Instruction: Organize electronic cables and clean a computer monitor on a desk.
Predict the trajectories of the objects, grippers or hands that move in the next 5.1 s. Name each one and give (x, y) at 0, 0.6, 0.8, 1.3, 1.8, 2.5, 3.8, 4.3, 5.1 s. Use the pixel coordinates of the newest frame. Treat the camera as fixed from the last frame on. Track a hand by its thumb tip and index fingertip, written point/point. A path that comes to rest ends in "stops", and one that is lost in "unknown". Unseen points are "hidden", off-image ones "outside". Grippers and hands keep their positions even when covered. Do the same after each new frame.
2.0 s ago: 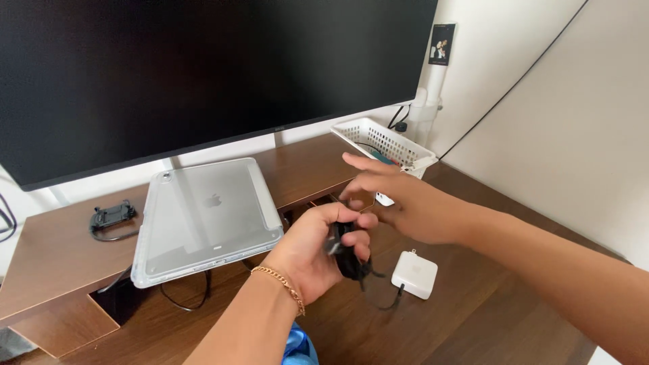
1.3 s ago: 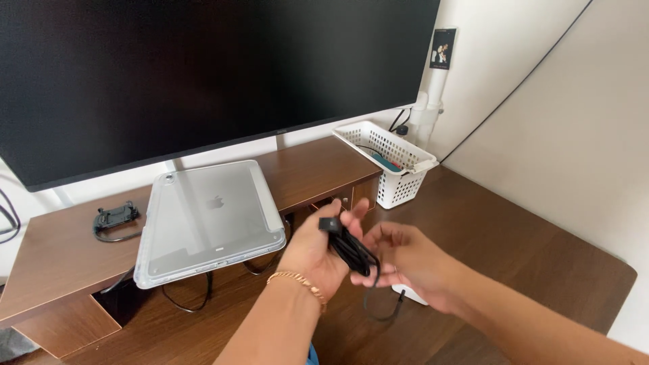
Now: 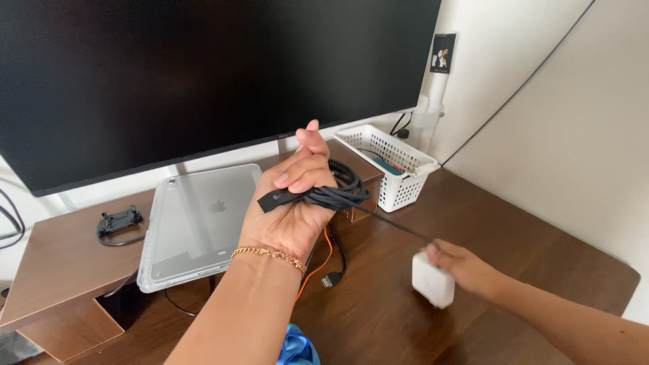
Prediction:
black charging cable: (335, 191) (344, 237) (363, 260) (374, 306) (357, 249) (358, 225) (402, 226) (400, 226) (404, 241)
white power adapter: (433, 280) (483, 257) (477, 233) (463, 237) (449, 306) (439, 274) (434, 244) (416, 227) (395, 231)
left hand: (302, 144)/(312, 120) (344, 170)/(360, 167) (363, 184)/(379, 206) (416, 262)/(425, 261) (334, 196)/(347, 206) (329, 184)/(338, 186) (370, 159)/(374, 179) (367, 143)/(378, 183) (408, 207)/(407, 229)
right hand: (426, 255)/(425, 262) (438, 234)/(450, 257) (431, 218)/(435, 235) (426, 226)/(445, 233) (383, 265)/(394, 275) (443, 254)/(409, 239) (447, 231)/(395, 214) (416, 213)/(391, 207) (401, 211)/(400, 218)

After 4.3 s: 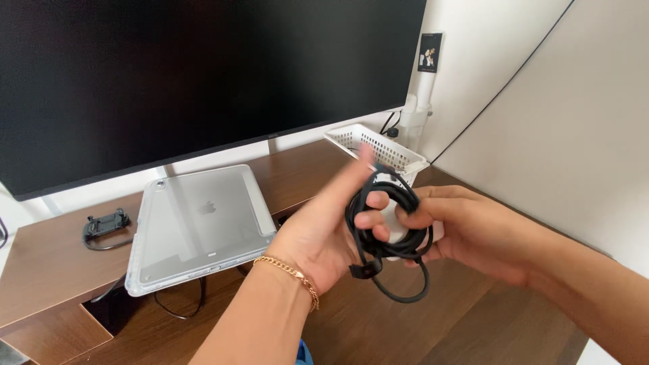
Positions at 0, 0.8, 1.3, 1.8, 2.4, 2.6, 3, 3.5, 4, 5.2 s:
black charging cable: (390, 223) (395, 238) (380, 249) (363, 286) (346, 279) (345, 251) (355, 246) (331, 260) (346, 237) (330, 249)
white power adapter: (406, 223) (385, 228) (375, 231) (362, 248) (345, 269) (362, 264) (374, 264) (336, 277) (354, 267) (348, 274)
left hand: (357, 140)/(368, 181) (398, 204)/(397, 226) (372, 203)/(353, 214) (377, 177)/(371, 220) (318, 176)/(342, 246) (317, 189)/(340, 229) (346, 232)/(356, 231) (290, 209)/(307, 243) (345, 211)/(346, 215) (303, 204)/(325, 230)
right hand: (406, 210)/(382, 205) (392, 208)/(391, 215) (373, 223)/(374, 228) (365, 259)/(369, 245) (343, 256)/(324, 233) (349, 225)/(340, 233) (357, 223)/(353, 239) (334, 262)/(328, 243) (336, 231)/(337, 250) (341, 229)/(334, 241)

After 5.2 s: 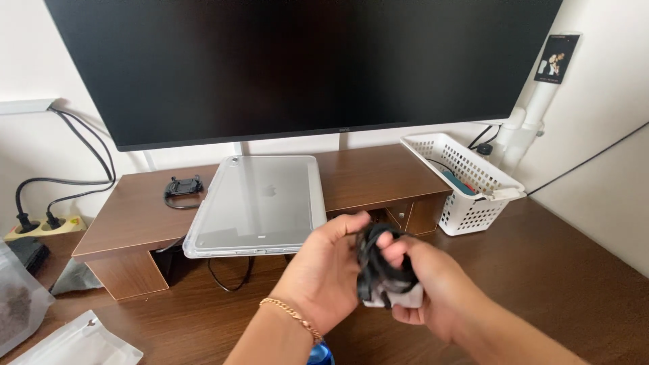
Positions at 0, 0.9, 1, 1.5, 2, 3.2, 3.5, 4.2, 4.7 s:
black charging cable: (381, 262) (403, 250) (402, 250) (417, 264) (446, 271) (408, 269) (374, 279) (368, 299) (376, 291)
white power adapter: (398, 294) (405, 290) (408, 289) (433, 271) (459, 314) (434, 282) (403, 298) (396, 324) (407, 314)
left hand: (359, 206)/(379, 240) (424, 258)/(418, 251) (413, 236)/(417, 247) (387, 232)/(396, 257) (453, 262)/(456, 268) (387, 241)/(396, 257) (342, 242)/(358, 266) (352, 278)/(369, 280) (333, 251)/(377, 269)
right hand: (398, 241)/(387, 253) (409, 243)/(388, 266) (416, 245)/(397, 256) (418, 246)/(410, 260) (453, 260)/(449, 280) (419, 243)/(405, 268) (402, 267)/(399, 283) (394, 297)/(394, 308) (401, 270)/(417, 253)

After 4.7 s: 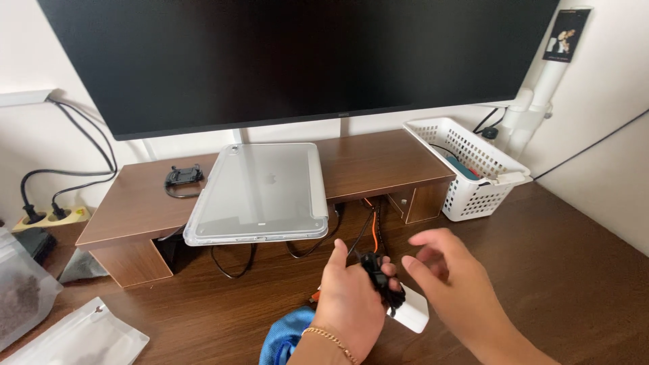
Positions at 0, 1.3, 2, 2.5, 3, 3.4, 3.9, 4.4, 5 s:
black charging cable: (381, 282) (384, 272) (383, 261) (390, 273) (376, 279) (372, 272) (376, 278) (386, 277) (381, 270)
left hand: (338, 242)/(383, 261) (372, 255)/(380, 259) (371, 240)/(383, 242) (379, 232)/(394, 245) (367, 245)/(375, 253) (364, 246)/(369, 252) (360, 257)/(360, 256) (385, 263)/(384, 256) (372, 267)/(380, 254)
right hand: (406, 261)/(423, 244) (419, 186)/(406, 191) (409, 238)/(403, 249) (403, 231)/(392, 235) (406, 237)/(398, 251) (406, 281)/(411, 294) (436, 283)/(436, 279) (415, 265)/(402, 253) (411, 251)/(413, 249)

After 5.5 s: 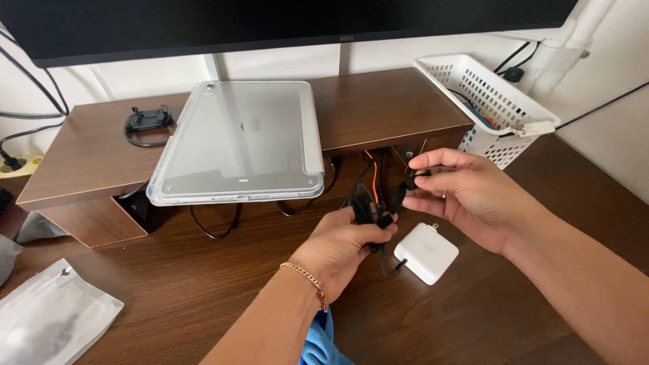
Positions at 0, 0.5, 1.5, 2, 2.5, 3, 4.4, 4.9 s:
black charging cable: (371, 215) (370, 219) (372, 228) (386, 226) (395, 232) (397, 230) (386, 222) (386, 224)
left hand: (390, 228)/(391, 215) (384, 218)/(382, 210) (378, 225)/(383, 228) (382, 215)/(396, 224) (384, 228)/(389, 225) (385, 234)/(373, 240) (371, 234)/(367, 236) (361, 241)/(359, 234)
right hand: (418, 176)/(411, 171) (413, 221)/(405, 208) (412, 226)/(406, 228) (406, 217)/(392, 224) (397, 212)/(389, 232) (395, 213)/(394, 234) (393, 216)/(395, 227) (391, 218)/(397, 230)

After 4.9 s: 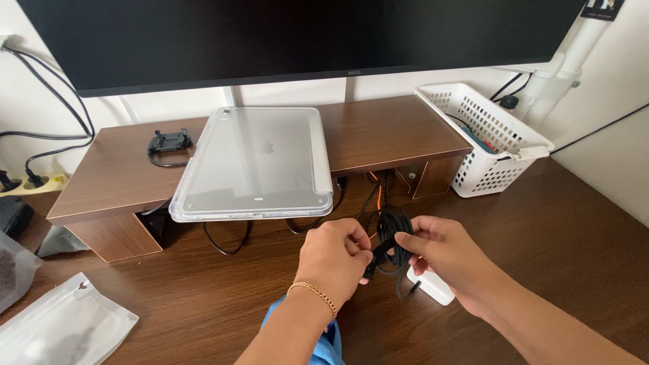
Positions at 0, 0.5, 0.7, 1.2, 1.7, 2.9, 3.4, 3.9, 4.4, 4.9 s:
black charging cable: (391, 241) (392, 243) (390, 244) (392, 251) (387, 258) (373, 234) (371, 232) (385, 230) (388, 241) (382, 242)
left hand: (368, 258)/(366, 251) (368, 264)/(366, 258) (369, 263)/(369, 259) (387, 234)/(384, 233) (425, 210)/(421, 213) (394, 251)/(367, 243) (385, 247)/(363, 245) (395, 243)/(379, 235) (403, 264)/(394, 252) (407, 264)/(387, 261)
right hand: (396, 236)/(402, 248) (393, 239)/(399, 250) (389, 250)/(396, 253) (398, 248)/(401, 252) (392, 249)/(393, 250) (395, 227)/(379, 235) (422, 221)/(440, 223) (401, 238)/(403, 239) (396, 254)/(398, 256) (404, 234)/(393, 247)

